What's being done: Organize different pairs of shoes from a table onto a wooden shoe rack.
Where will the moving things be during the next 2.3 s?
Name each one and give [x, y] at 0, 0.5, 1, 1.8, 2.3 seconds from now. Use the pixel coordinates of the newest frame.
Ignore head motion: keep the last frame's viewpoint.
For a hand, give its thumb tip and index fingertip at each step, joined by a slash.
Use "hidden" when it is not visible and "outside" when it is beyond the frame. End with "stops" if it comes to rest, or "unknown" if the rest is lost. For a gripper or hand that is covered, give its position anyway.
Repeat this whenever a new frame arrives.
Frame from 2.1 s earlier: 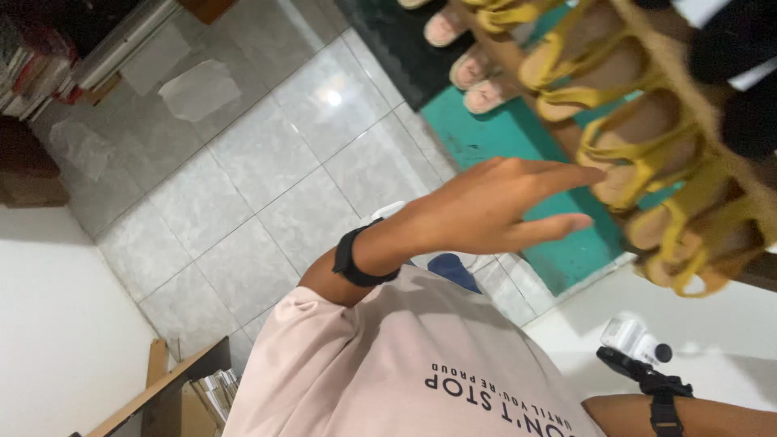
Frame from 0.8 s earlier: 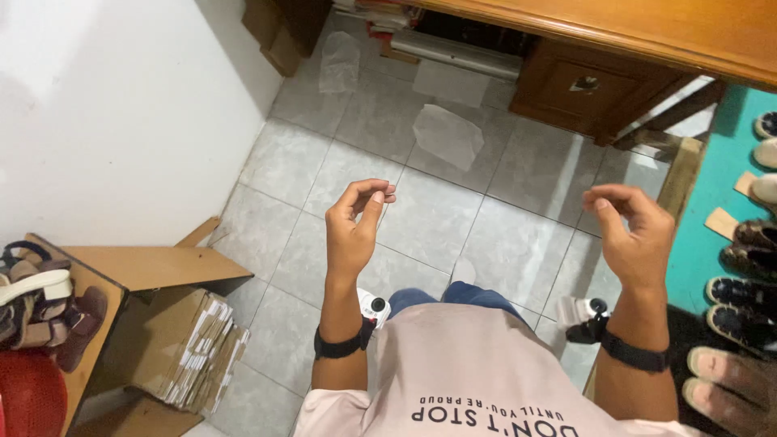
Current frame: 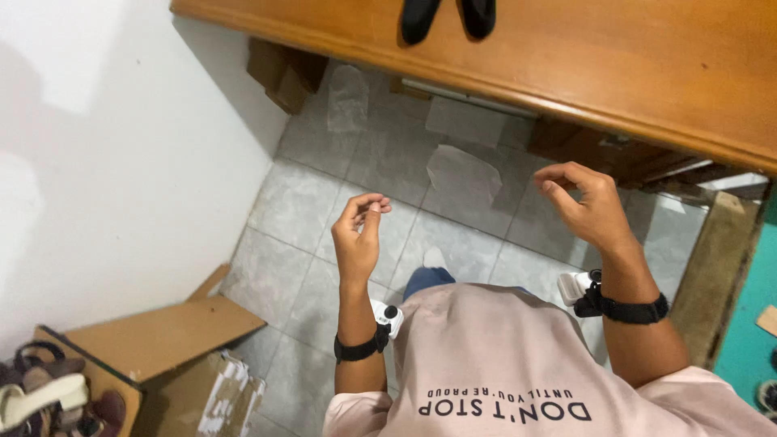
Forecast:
black loafer with gold pattern: [420, 15] [420, 15] [420, 15] [440, 10] outside
black loafer with gold pattern: [478, 12] [478, 12] [478, 12] [489, 28] [485, 14]
left hand: [376, 203]/[381, 197] [377, 74]/[381, 76] outside outside outside
right hand: [545, 184]/[537, 177] [530, 64]/[526, 59] outside [479, 17]/[484, 24] [465, 13]/outside

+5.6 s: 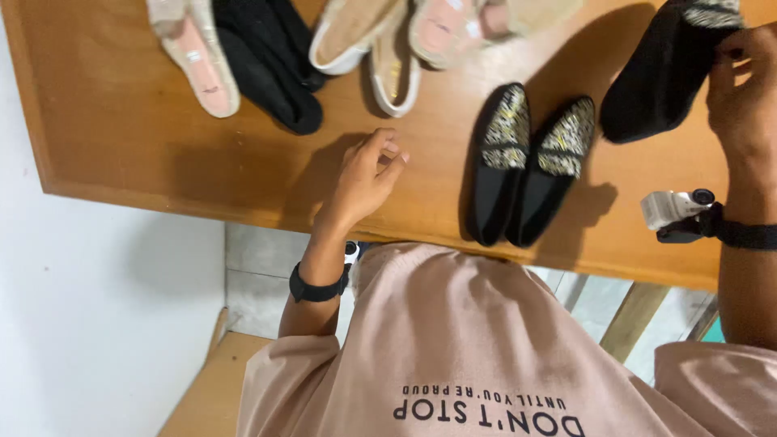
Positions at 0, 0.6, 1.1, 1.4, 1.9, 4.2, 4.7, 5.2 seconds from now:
black loafer with gold pattern: [499, 164] [513, 179] [517, 184] [517, 182] [498, 181] stops
black loafer with gold pattern: [668, 67] [642, 192] [629, 208] [624, 209] [598, 196] stops
beige mule with pink insole: [443, 27] [443, 27] [443, 27] [443, 27] [443, 27] hidden [448, 50] [448, 50]
cream ballet flat with bow: [352, 33] [352, 33] [352, 33] [352, 33] [352, 33] [352, 33] [342, 12] [338, 14]
cream ballet flat with bow: [395, 67] [395, 67] [395, 67] [395, 67] [390, 46] stops
left hand: [405, 156]/[396, 137] [496, 190]/[482, 163] [499, 198]/[495, 159] [498, 199]/[497, 157] [444, 101]/[444, 89] [423, 109]/[407, 95] [348, 65]/[329, 48] [360, 66]/[331, 27]
right hand: [729, 94]/[723, 85] [642, 200]/[653, 191] [614, 221]/[655, 182] [617, 225]/[645, 183] [684, 159]/[708, 125] unknown

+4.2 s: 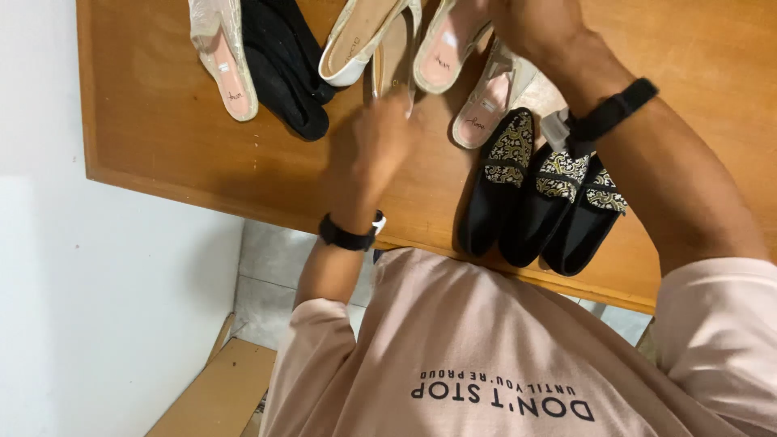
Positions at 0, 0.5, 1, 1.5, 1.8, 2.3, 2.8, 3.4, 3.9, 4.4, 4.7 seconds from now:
plain black flat shoe: [285, 85] [285, 85] [285, 85] [285, 85] [285, 85] [285, 85] [267, 79] [296, 116] [304, 116] [302, 120] [290, 108]
plain black flat shoe: [297, 46] [297, 46] [297, 46] [297, 46] [297, 46] [297, 46] [300, 42] [336, 98] [341, 98] [331, 99] [328, 80]
beige mule with pink insole: [223, 51] [223, 51] [223, 51] [180, 26] [195, 53] [191, 75] [203, 86] stops
cream ballet flat with bow: [362, 39] [354, 27] [345, 29] [348, 35] stops
left hand: [418, 112]/[405, 100] [356, 73]/[341, 56] [367, 73]/[343, 37] [218, 53]/[153, 16] [208, 61]/[149, 33] [249, 112]/[228, 100] [291, 127]/[259, 97] [296, 171]/[275, 142] [314, 155]/[295, 148] [303, 154]/[301, 149] [301, 160]/[296, 150]

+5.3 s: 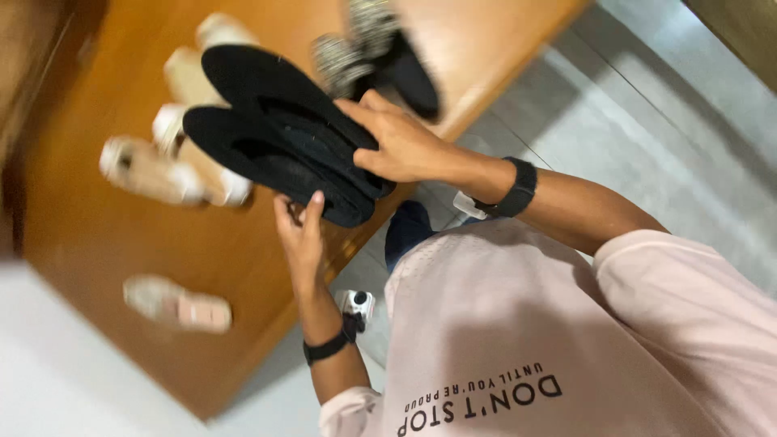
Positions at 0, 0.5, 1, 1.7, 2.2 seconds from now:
plain black flat shoe: [273, 161] [711, 64] outside outside outside
plain black flat shoe: [295, 115] outside outside outside outside
left hand: [319, 198]/[305, 190] [679, 136]/[668, 101] outside outside outside
right hand: [362, 157]/[336, 102] [752, 170]/outside outside outside outside

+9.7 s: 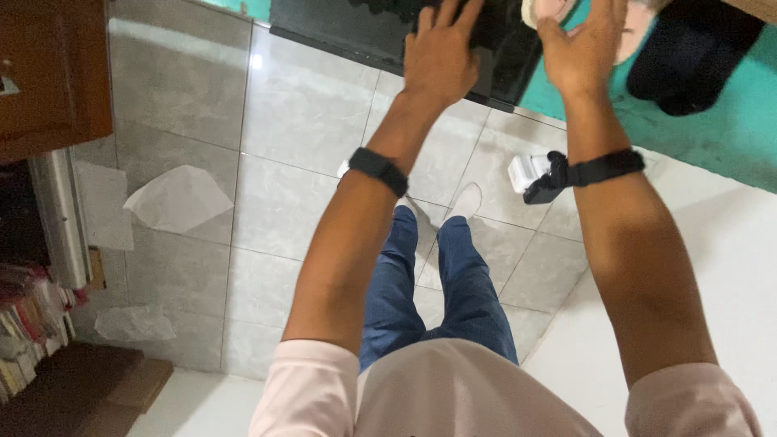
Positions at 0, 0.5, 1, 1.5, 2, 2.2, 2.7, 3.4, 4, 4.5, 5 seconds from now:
beige mule with pink insole: [631, 27] [617, 66] hidden hidden hidden hidden hidden hidden hidden hidden hidden
left hand: [468, 57]/outside [254, 244]/[247, 222] outside outside outside outside outside outside outside outside outside
right hand: [551, 29]/outside [449, 178]/[443, 157] [84, 287]/[62, 270] outside outside outside outside outside outside outside outside

